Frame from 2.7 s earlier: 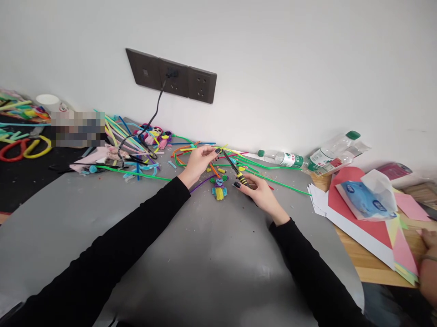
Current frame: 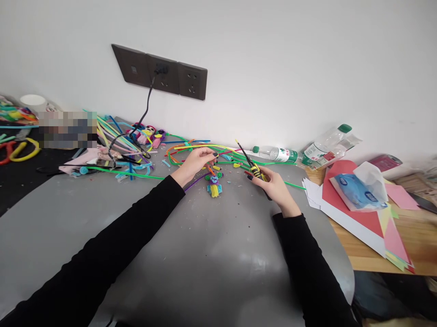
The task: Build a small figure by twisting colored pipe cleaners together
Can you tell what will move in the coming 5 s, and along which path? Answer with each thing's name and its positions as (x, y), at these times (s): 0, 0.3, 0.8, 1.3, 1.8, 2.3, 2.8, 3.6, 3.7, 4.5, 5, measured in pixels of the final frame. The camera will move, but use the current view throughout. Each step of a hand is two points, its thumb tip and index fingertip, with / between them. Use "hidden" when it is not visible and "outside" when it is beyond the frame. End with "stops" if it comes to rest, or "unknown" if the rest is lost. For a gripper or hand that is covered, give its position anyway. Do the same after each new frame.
black and yellow pliers: (255, 170) (264, 172) (265, 173) (275, 172) (276, 183) stops
short yellow pipe cleaner piece: (214, 155) (213, 157) (219, 161) (216, 158) (210, 153) (209, 151) (210, 153) (220, 160) (221, 160) (223, 160) (224, 163)
left hand: (221, 156)/(215, 158) (216, 156)/(210, 158) (218, 164)/(217, 164) (223, 160)/(219, 160) (215, 155)/(210, 155) (211, 154)/(211, 149) (210, 156)/(211, 151) (220, 159)/(217, 164) (221, 157)/(215, 162) (226, 157)/(218, 164) (229, 159)/(218, 167)
right hand: (251, 177)/(250, 169) (260, 179)/(259, 169) (263, 181)/(264, 167) (275, 179)/(278, 165) (279, 173)/(277, 169) (223, 168)/(220, 167) (221, 170)/(220, 170) (224, 163)/(225, 161) (225, 158)/(225, 161) (226, 155)/(227, 166) (227, 159)/(229, 169)

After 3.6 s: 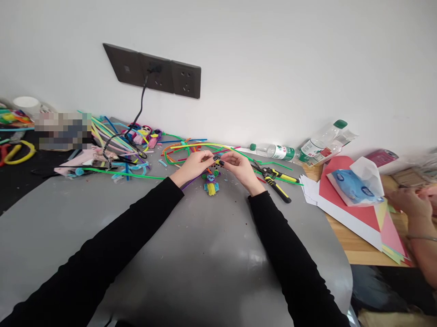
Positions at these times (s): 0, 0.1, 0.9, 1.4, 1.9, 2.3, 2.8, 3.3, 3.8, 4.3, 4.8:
left hand: (216, 157)/(213, 162) (217, 155)/(211, 161) (222, 155)/(214, 163) (224, 157)/(214, 166) (220, 159)/(211, 165) (220, 154)/(213, 163) (222, 158)/(214, 166) (220, 154)/(217, 161) (220, 162)/(221, 162) (221, 163)/(224, 164) (220, 166)/(222, 170)
right hand: (220, 162)/(221, 159) (221, 156)/(221, 159) (222, 153)/(223, 164) (222, 157)/(225, 167) (219, 159)/(224, 169) (222, 155)/(226, 165) (222, 156)/(225, 166) (224, 155)/(227, 165) (223, 156)/(228, 167) stops

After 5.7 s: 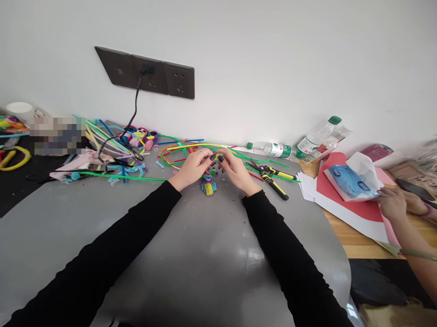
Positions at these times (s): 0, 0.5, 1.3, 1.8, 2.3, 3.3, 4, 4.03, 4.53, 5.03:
right hand: (220, 157)/(215, 156) (219, 160)/(213, 161) (219, 160)/(214, 165) (218, 161)/(212, 165) (217, 161)/(212, 154) (226, 155)/(224, 158) (223, 157)/(220, 158) stops

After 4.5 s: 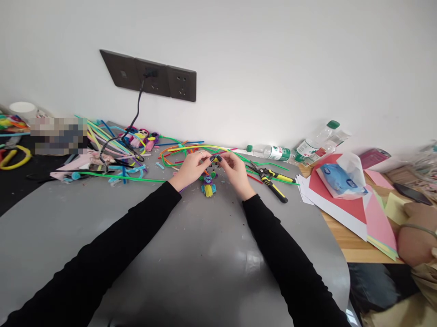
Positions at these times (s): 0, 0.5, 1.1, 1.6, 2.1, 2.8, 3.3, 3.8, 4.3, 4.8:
short yellow pipe cleaner piece: (216, 160) (217, 162) hidden hidden hidden hidden hidden hidden (222, 168) (216, 161)
pink hot glue gun: (77, 164) (77, 164) (77, 164) (84, 160) (91, 162) (101, 166) (67, 166) (58, 71) (233, 84) (252, 145)
long black pipe cleaner: hidden hidden (35, 180) hidden hidden (73, 189) stops
right hand: (218, 158)/(218, 159) (217, 159)/(220, 161) (167, 167)/(153, 166) (25, 175)/(39, 178) unknown

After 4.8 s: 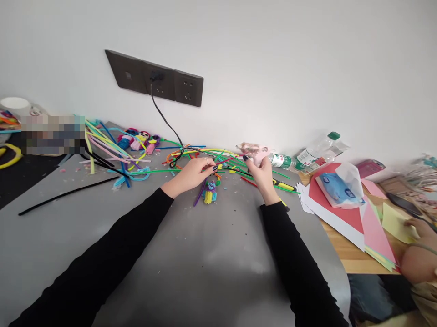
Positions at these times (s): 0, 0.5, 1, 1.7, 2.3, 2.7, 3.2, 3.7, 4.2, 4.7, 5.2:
short yellow pipe cleaner piece: (219, 167) (226, 174) (223, 168) (216, 161) (217, 161) (217, 161) (217, 161) (217, 161) (215, 161) (208, 153) (207, 151)
pink hot glue gun: (255, 153) (240, 165) (238, 163) (247, 163) (242, 165) (241, 165) (241, 165) (240, 164) (240, 164) (251, 157) (253, 156)
left hand: (214, 168)/(215, 172) (222, 176)/(222, 178) (224, 167)/(220, 167) (220, 160)/(213, 161) (220, 160)/(214, 161) (221, 161)/(215, 162) (221, 161)/(215, 162) (220, 161)/(214, 161) (220, 159)/(212, 162) (210, 151)/(204, 154) (208, 148)/(202, 151)
right hand: (246, 158)/(254, 161) (230, 171)/(233, 173) (226, 168)/(226, 165) (236, 168)/(241, 171) (236, 172)/(239, 172) (237, 172)/(244, 175) (237, 173)/(244, 175) (237, 173)/(243, 175) (237, 174)/(242, 175) (242, 165)/(246, 167) (250, 154)/(250, 151)

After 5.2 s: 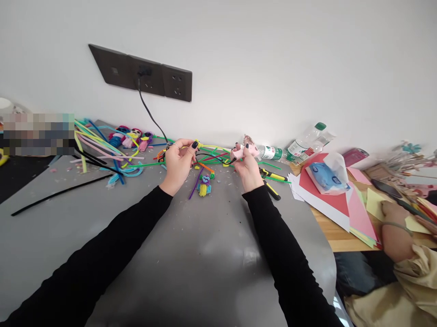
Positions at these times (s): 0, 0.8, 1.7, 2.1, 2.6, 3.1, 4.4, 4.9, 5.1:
short yellow pipe cleaner piece: (199, 144) (208, 158) (158, 150) (198, 146) (190, 141) stops
pink hot glue gun: (245, 149) (198, 134) (101, 154) stops
small yellow pipe cleaner coil: (226, 163) (226, 163) (226, 163) (226, 163) (226, 163) (226, 162) (231, 164) (229, 200) (229, 200)
left hand: (200, 141)/(195, 145) (207, 157)/(205, 159) (156, 140)/(163, 151) (201, 141)/(195, 146) (192, 137)/(188, 141) (192, 138)/(188, 142) stops
right hand: (242, 147)/(243, 144) (196, 152)/(197, 143) (190, 150)/(183, 144) (231, 158)/(227, 154) (212, 156)/(206, 156) (231, 163)/(228, 163) (240, 153)/(241, 152) (205, 167)/(200, 167) (200, 167)/(197, 168)

